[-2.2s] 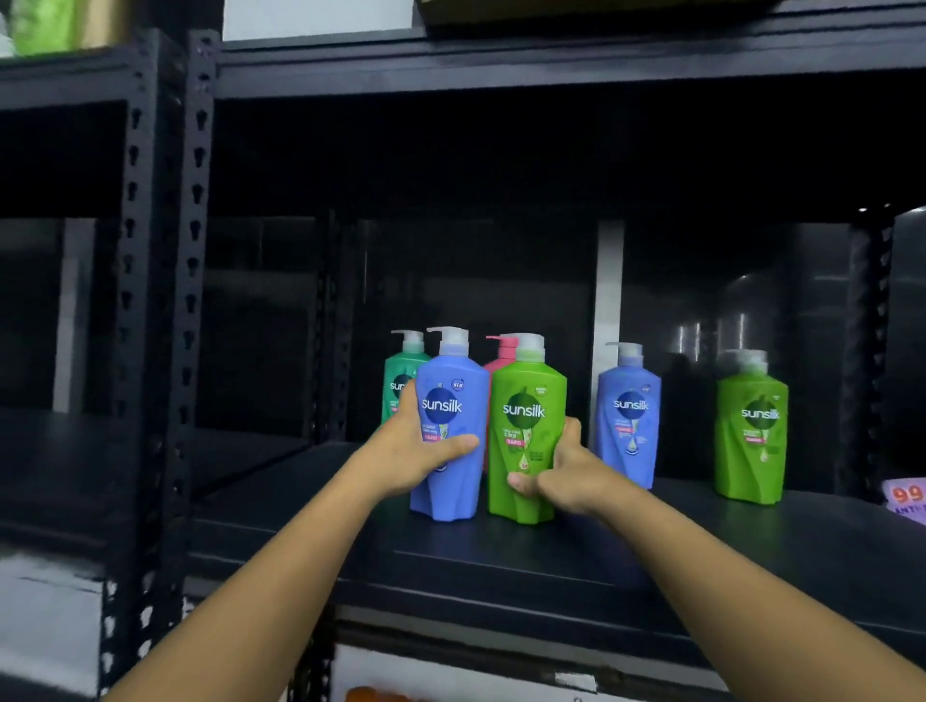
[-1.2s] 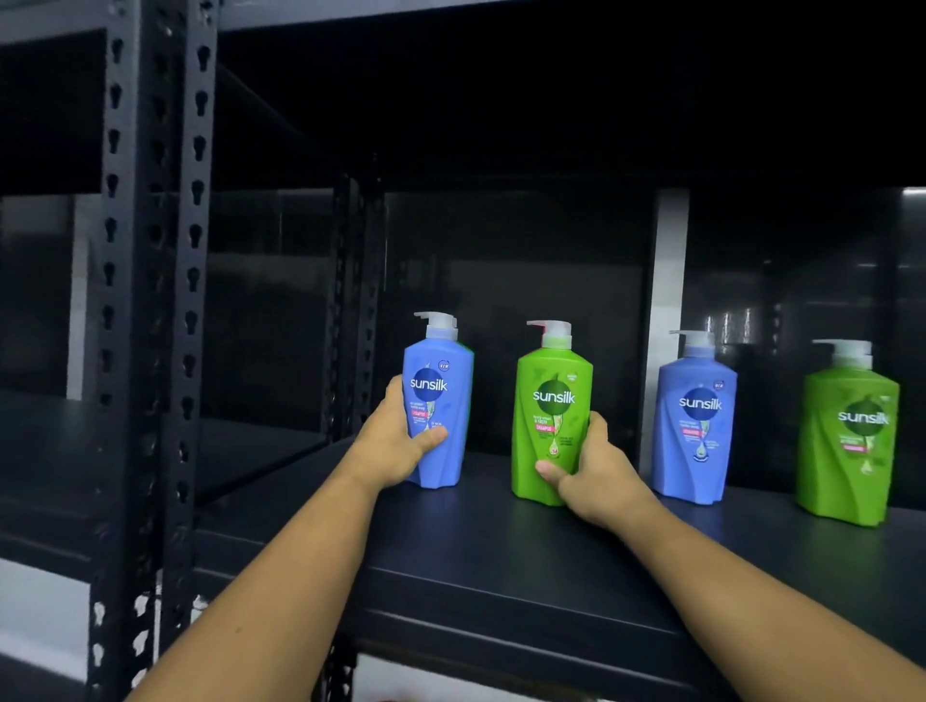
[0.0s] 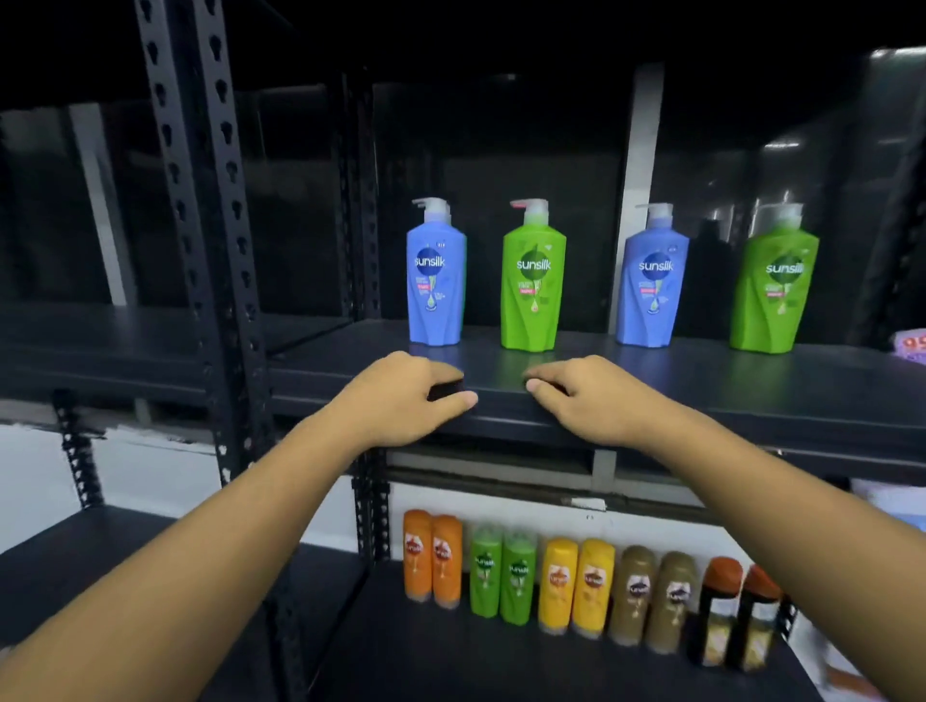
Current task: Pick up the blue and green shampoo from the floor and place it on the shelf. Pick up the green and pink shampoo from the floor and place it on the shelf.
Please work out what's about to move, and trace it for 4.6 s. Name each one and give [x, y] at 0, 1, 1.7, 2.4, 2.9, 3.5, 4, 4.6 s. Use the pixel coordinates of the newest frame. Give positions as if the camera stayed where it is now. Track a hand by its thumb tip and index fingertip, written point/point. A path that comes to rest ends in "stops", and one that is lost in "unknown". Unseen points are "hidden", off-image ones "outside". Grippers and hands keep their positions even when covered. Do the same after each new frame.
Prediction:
left hand: [470, 392]/[453, 387] outside outside outside outside outside outside outside
right hand: [531, 388]/[531, 390] outside outside outside outside outside outside outside

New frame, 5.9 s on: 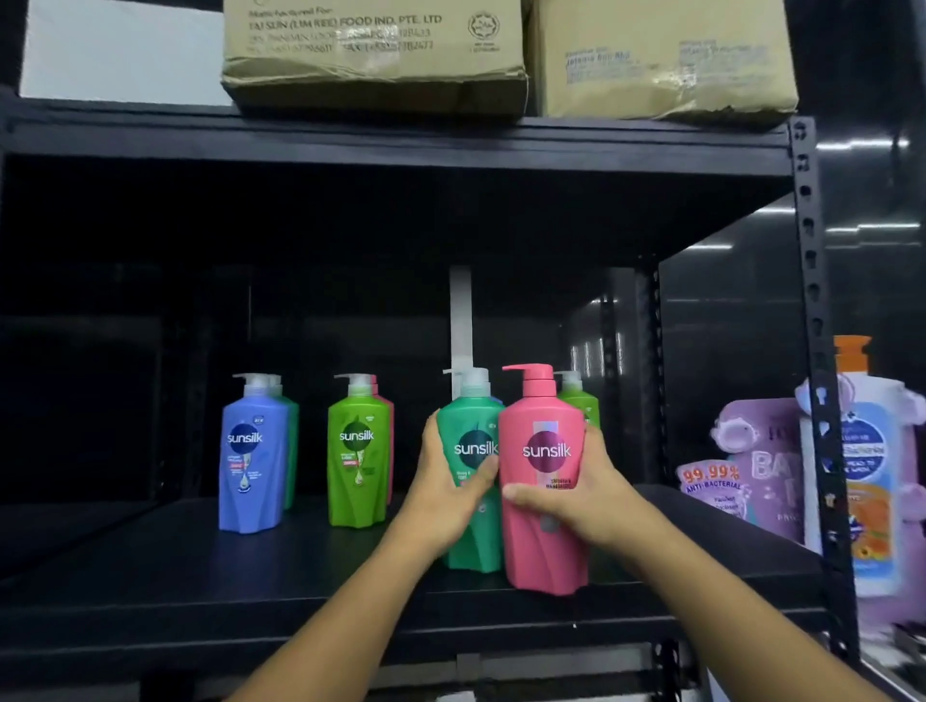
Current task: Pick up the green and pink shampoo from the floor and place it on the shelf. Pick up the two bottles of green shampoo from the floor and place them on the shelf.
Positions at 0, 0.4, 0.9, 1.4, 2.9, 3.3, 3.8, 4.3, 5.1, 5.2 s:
teal green Sunsilk pump bottle: [472, 478] [482, 464] [477, 457] stops
pink Sunsilk pump bottle: [543, 489] [583, 465] [582, 454] stops
left hand: [496, 459]/[460, 412] [498, 460]/[470, 424] [483, 491]/[466, 439] [484, 487]/[463, 441] [531, 644]/[518, 607] outside outside outside outside outside
right hand: [507, 495]/[551, 435] [560, 470]/[593, 440] [574, 483]/[596, 458] [576, 489]/[602, 467] [604, 658]/[580, 602] outside unknown

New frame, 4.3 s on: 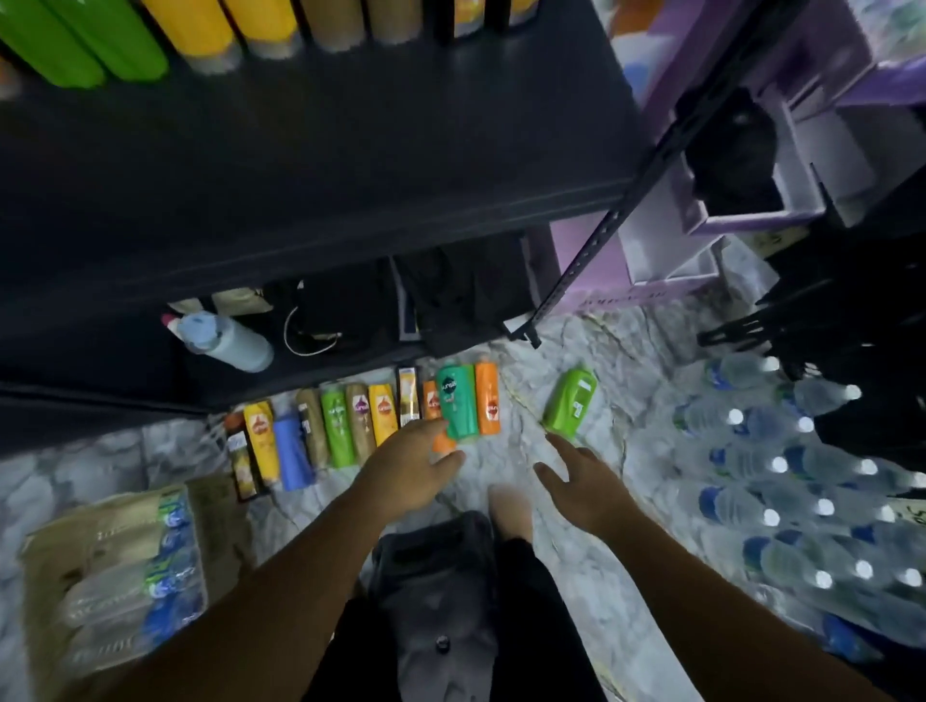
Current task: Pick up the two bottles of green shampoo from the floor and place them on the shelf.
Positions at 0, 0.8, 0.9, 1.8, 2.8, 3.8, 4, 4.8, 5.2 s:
teal green Sunsilk pump bottle: [457, 400] [462, 403] [461, 403] [407, 474] [373, 510] hidden hidden hidden hidden
lime green Sunsilk pump bottle: [570, 401] [568, 406] [569, 404] [446, 474] [412, 490] hidden hidden hidden hidden
left hand: [468, 452]/[451, 421] [475, 388]/[440, 367] [476, 388]/[442, 368] [427, 485]/[395, 450] [390, 532]/[377, 497] unknown
right hand: [538, 464]/[550, 433] [551, 385]/[589, 371] [550, 385]/[589, 370] [451, 501]/[440, 456] [427, 510]/[409, 476] unknown

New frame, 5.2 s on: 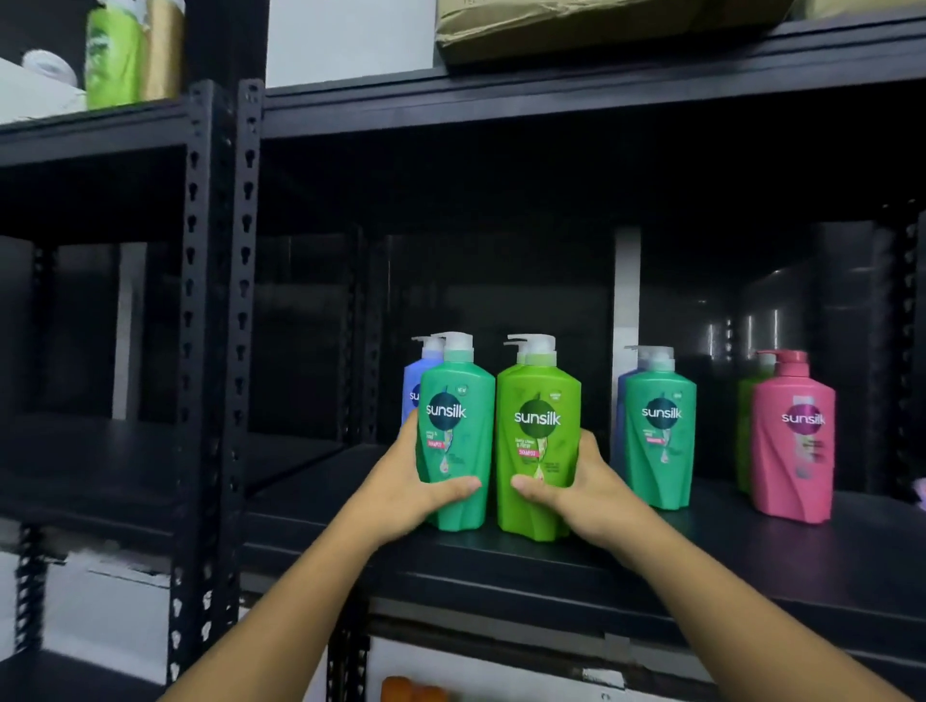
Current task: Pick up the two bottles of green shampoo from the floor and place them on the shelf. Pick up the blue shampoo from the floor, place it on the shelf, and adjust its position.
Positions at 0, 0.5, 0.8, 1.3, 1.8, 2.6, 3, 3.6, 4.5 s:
teal green Sunsilk pump bottle: [454, 441] [425, 426] stops
lime green Sunsilk pump bottle: [537, 447] [528, 436] stops
left hand: [477, 488]/[450, 412] [431, 470]/[410, 419] [428, 472]/[406, 423] [425, 466]/[392, 457] [424, 570]/[419, 533] outside outside outside outside
right hand: [513, 485]/[550, 439] [512, 495]/[543, 456] [510, 488]/[546, 473] [506, 482]/[555, 491] [459, 589]/[457, 536] outside outside outside outside

